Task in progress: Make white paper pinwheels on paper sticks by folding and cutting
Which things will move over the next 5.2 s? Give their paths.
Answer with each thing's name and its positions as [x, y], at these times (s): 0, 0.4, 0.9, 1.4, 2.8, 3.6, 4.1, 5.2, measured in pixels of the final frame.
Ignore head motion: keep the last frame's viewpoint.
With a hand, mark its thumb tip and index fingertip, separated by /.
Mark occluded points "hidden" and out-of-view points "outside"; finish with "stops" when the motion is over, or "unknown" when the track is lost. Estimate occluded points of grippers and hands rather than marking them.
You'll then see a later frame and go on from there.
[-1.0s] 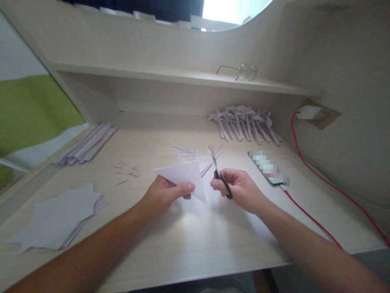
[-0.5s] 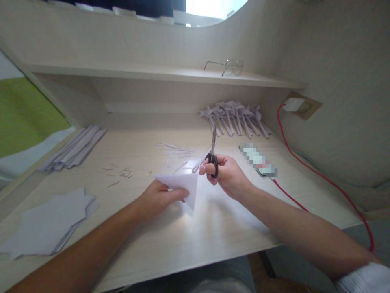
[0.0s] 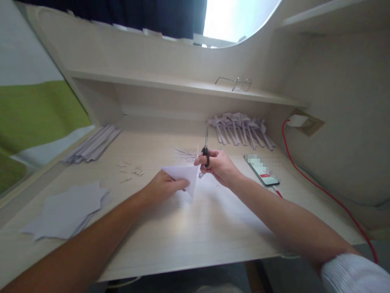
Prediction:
white paper square: [185, 176] [174, 163] [184, 170] [191, 176] [202, 184] [193, 190] [190, 193] [182, 193]
black-handled scissors: [206, 148] [194, 146] [233, 175] hidden hidden [234, 177] [235, 177] [195, 186]
left hand: [186, 184]/[187, 185] [178, 173]/[178, 172] [188, 180]/[185, 183] [192, 189]/[191, 189] [193, 180]/[188, 167] [191, 172]/[190, 179] [191, 177]/[189, 186] [185, 172]/[183, 183]
right hand: [195, 162]/[199, 161] [192, 157]/[201, 156] [239, 182]/[241, 182] [203, 181]/[205, 179] [207, 180]/[212, 166] [203, 188]/[206, 192] [240, 184]/[244, 184] [193, 201]/[201, 197]

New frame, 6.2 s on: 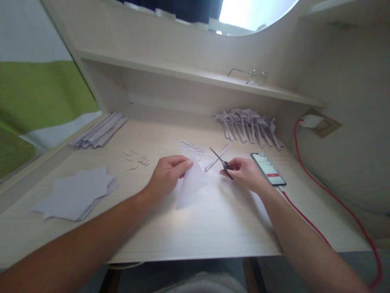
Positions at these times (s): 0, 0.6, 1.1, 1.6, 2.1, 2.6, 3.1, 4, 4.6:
white paper square: [192, 182] [207, 176] [211, 199] [196, 212] [197, 257] [206, 249] [202, 232] [205, 233] [200, 223]
black-handled scissors: [223, 163] [236, 179] stops
left hand: [196, 163]/[191, 174] [199, 168]/[196, 169] [194, 211]/[196, 190] [177, 218]/[187, 208] [187, 260]/[197, 252] [194, 251]/[199, 255] [192, 239]/[186, 247] [192, 247]/[197, 249] [189, 231]/[187, 238]
right hand: [220, 172]/[227, 172] [237, 170]/[242, 175] [222, 208]/[223, 209] [206, 217]/[208, 208] [218, 259]/[209, 253] [219, 253]/[215, 254] [212, 228]/[216, 233] [219, 249]/[212, 248] [206, 214]/[207, 219]

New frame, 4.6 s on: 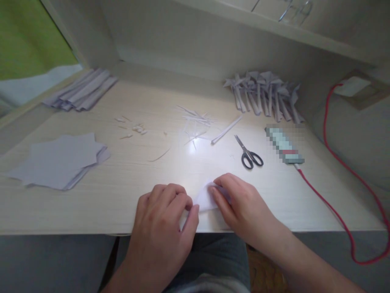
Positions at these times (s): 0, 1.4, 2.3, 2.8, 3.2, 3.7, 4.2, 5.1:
white paper square: [206, 198] [204, 196] [207, 195] [214, 190] [216, 193] [216, 194] stops
left hand: [193, 206]/[191, 212] [192, 201]/[197, 197] [194, 207]/[210, 197] [201, 206]/[209, 196] [201, 208]/[210, 196] [199, 209]/[208, 198] [198, 212]/[204, 193] [199, 217]/[202, 199]
right hand: [213, 189]/[214, 194] [211, 188]/[210, 190] [213, 183]/[211, 182] [210, 239]/[207, 207] [228, 227]/[232, 194] [233, 223]/[237, 195] stops

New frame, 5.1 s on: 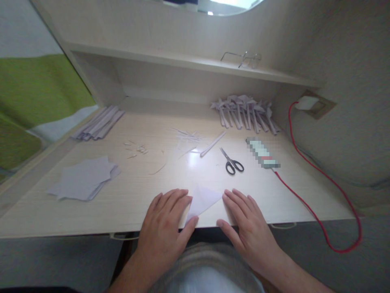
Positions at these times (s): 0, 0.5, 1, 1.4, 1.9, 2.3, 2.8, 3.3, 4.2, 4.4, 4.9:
white paper square: [203, 199] [203, 199] [203, 200] [202, 200] [206, 202] [206, 204] [206, 203] [206, 203] [205, 182] [196, 153] [200, 162]
left hand: [190, 216]/[192, 201] [190, 215]/[193, 200] [191, 214]/[193, 201] [190, 215]/[193, 201] [190, 212]/[196, 202] [190, 212]/[194, 207] [189, 212]/[191, 213] [190, 213]/[191, 214] [194, 166]/[193, 162] [207, 89]/[202, 92] [198, 153]/[202, 156]
right hand: [221, 220]/[222, 198] [221, 215]/[222, 197] [222, 213]/[223, 197] [222, 211]/[222, 196] [215, 207]/[215, 190] [216, 210]/[213, 198] [218, 210]/[216, 204] [219, 211]/[217, 208] [217, 192]/[214, 191] [211, 161]/[208, 162] [218, 160]/[208, 159]

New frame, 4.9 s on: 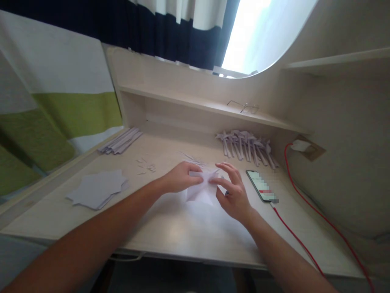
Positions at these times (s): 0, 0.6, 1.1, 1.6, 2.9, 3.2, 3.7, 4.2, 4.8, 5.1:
white paper square: [203, 187] [206, 175] [203, 180] [205, 182] [195, 170] [194, 165] [191, 162] [188, 160] stops
black-handled scissors: [227, 193] [227, 193] [227, 193] [227, 193] [232, 190] [241, 172] [215, 169] [212, 183] [208, 189] [207, 189]
left hand: [202, 179]/[205, 182] [203, 169]/[205, 169] [198, 174]/[201, 175] [196, 181]/[202, 179] [195, 167]/[192, 172] [195, 166]/[194, 164] [193, 163]/[191, 167] [191, 158]/[186, 164] [190, 160]/[185, 165] [190, 161]/[186, 166]
right hand: [219, 188]/[210, 186] [207, 176]/[206, 171] [208, 180]/[206, 177] [210, 178]/[210, 177] [234, 194]/[241, 200] [237, 180]/[237, 185] [214, 180]/[218, 184] [206, 199]/[211, 194] [203, 203]/[210, 201] [202, 203]/[210, 202]

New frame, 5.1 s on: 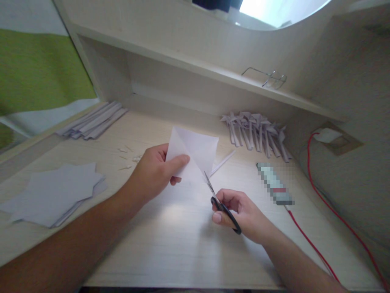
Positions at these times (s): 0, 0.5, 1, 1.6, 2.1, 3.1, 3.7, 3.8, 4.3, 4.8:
white paper square: [193, 155] [193, 155] [193, 156] [196, 161] [197, 161] [197, 162] [198, 162] [198, 163] [206, 163] [212, 184]
black-handled scissors: [216, 199] [215, 198] [214, 199] [214, 199] [214, 198] [214, 198] [214, 198] [214, 198] [242, 175] [244, 177]
left hand: [192, 159]/[185, 165] [191, 158]/[182, 173] [186, 159]/[178, 174] [189, 164]/[182, 176] [190, 165]/[183, 178] [190, 166]/[185, 178] [191, 167]/[185, 179] [191, 167]/[185, 179] [205, 170]/[202, 178] [204, 180]/[200, 188]
right hand: [209, 221]/[217, 212] [208, 219]/[218, 212] [206, 217]/[219, 215] [205, 218]/[218, 213] [206, 213]/[219, 212] [207, 213]/[220, 214] [207, 214]/[221, 213] [206, 214]/[220, 213] [221, 186]/[224, 187] [226, 187]/[233, 185]

